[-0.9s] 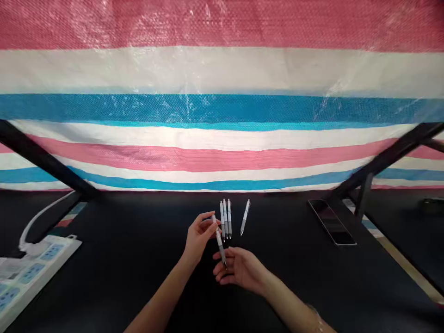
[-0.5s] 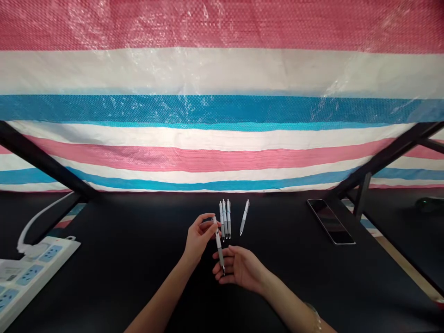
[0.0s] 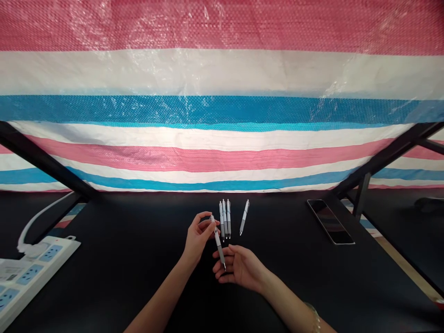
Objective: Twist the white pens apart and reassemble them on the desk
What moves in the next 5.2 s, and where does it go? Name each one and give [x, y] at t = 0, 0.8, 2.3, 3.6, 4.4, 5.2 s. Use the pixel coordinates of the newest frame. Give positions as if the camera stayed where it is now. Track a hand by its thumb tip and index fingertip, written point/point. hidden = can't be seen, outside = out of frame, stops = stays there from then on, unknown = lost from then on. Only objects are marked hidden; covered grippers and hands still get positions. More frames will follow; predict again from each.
white pen with grey grip: [218, 241] [218, 238] [219, 220] stops
white pen with grey grip: [244, 216] [244, 216] [247, 221] [217, 242] [217, 241] [215, 237]
left hand: [216, 223]/[212, 215] [215, 218]/[211, 211] [211, 230]/[211, 223] [206, 231]/[209, 232] [205, 231]/[208, 232] [199, 227]/[203, 227]
right hand: [230, 245]/[214, 257] [229, 244]/[215, 255] [258, 230]/[256, 228] [235, 250]/[238, 266] [237, 248]/[239, 263] [247, 248]/[253, 252]

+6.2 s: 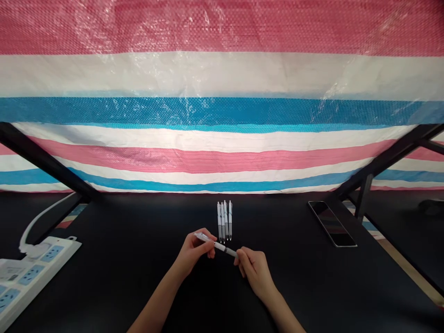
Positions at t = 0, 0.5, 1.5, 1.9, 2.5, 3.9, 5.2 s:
white pen with grey grip: [219, 245] [217, 244] [216, 244] [217, 246] [216, 243] [213, 246] [217, 227]
left hand: [214, 240]/[215, 242] [212, 237]/[213, 239] [213, 240]/[214, 240] [215, 243]/[216, 242] [213, 234]/[216, 223] [213, 233]/[208, 217] [218, 230]/[218, 210]
right hand: [237, 251]/[235, 265] [234, 253]/[234, 247] [233, 255]/[233, 259] [235, 250]/[239, 272] [236, 247]/[228, 264] [232, 251]/[226, 264] [236, 245]/[232, 251]

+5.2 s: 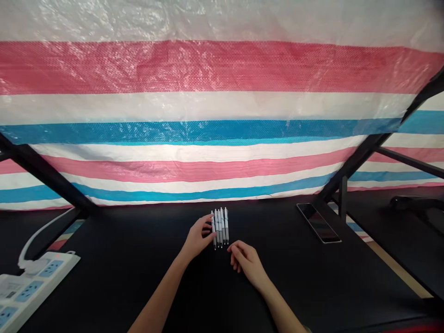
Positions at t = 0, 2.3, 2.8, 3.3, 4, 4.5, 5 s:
right hand: [231, 245]/[228, 252] [246, 241]/[239, 237] [246, 242]/[239, 239] [245, 242]/[238, 237] [238, 246]/[229, 233] [239, 229]/[233, 224] [239, 231]/[235, 231]

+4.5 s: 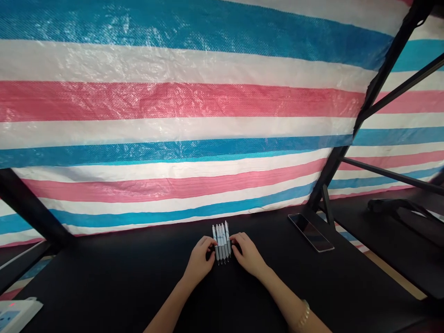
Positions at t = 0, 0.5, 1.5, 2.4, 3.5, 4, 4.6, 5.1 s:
white pen with grey grip: [215, 244] [216, 243] [215, 258] [215, 259] [216, 253] stops
left hand: [211, 253]/[219, 247] [213, 253]/[224, 244] [210, 262]/[220, 263] [215, 248]/[218, 248] [216, 244]/[220, 241] stops
right hand: [235, 246]/[228, 241] [236, 249]/[232, 249] [219, 274]/[224, 277] [218, 274]/[212, 287] [218, 272]/[211, 279] [219, 273]/[214, 278] [220, 270]/[215, 277] [220, 276]/[212, 283]

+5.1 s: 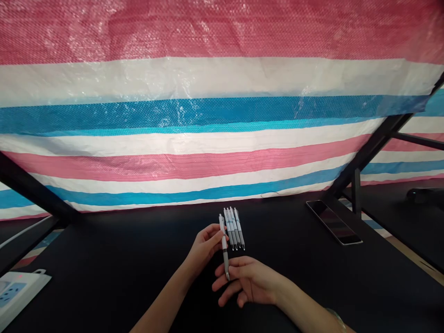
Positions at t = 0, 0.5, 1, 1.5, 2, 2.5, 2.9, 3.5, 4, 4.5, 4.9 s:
white pen with grey grip: [224, 246] [215, 237] [220, 242] [223, 246] [222, 243] [222, 243] [222, 242] [223, 242] [222, 248] stops
left hand: [224, 231]/[227, 229] [212, 221]/[213, 220] [219, 228]/[218, 228] [222, 234]/[224, 234] [222, 233]/[222, 232] [222, 233]/[222, 232] [222, 233]/[223, 232] [222, 231]/[225, 232] [224, 234]/[223, 218] [224, 234]/[221, 217] [224, 233]/[220, 215]
right hand: [228, 268]/[219, 273] [227, 291]/[230, 289] [228, 286]/[229, 284] [226, 263]/[223, 274] [228, 262]/[225, 267] [229, 256]/[222, 268] [228, 259]/[224, 265] [231, 256]/[220, 266] [233, 265]/[218, 261] stops

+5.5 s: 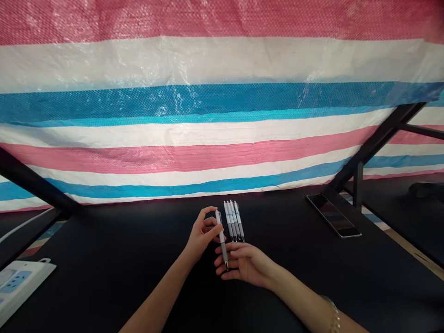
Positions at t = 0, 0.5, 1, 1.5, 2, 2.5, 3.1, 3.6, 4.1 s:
white pen with grey grip: [228, 221] [228, 221] [228, 221] [228, 221] [228, 221] [228, 218] [240, 222] [217, 236] [217, 242]
white pen with grey grip: [222, 239] [222, 239] [222, 238] [221, 239] [218, 234] [222, 224] stops
left hand: [223, 224]/[218, 209] [223, 225]/[218, 209] [222, 224]/[218, 209] [222, 224]/[218, 208] [219, 221]/[214, 206] [221, 213]/[220, 202] [219, 230]/[215, 223] [209, 223]/[209, 218] [214, 226]/[215, 226]
right hand: [232, 256]/[218, 251] [232, 258]/[218, 251] [233, 259]/[218, 251] [233, 260]/[218, 252] [235, 254]/[226, 254] [237, 248]/[223, 242] [249, 227]/[247, 225] [224, 259]/[229, 244] [220, 267]/[221, 278]

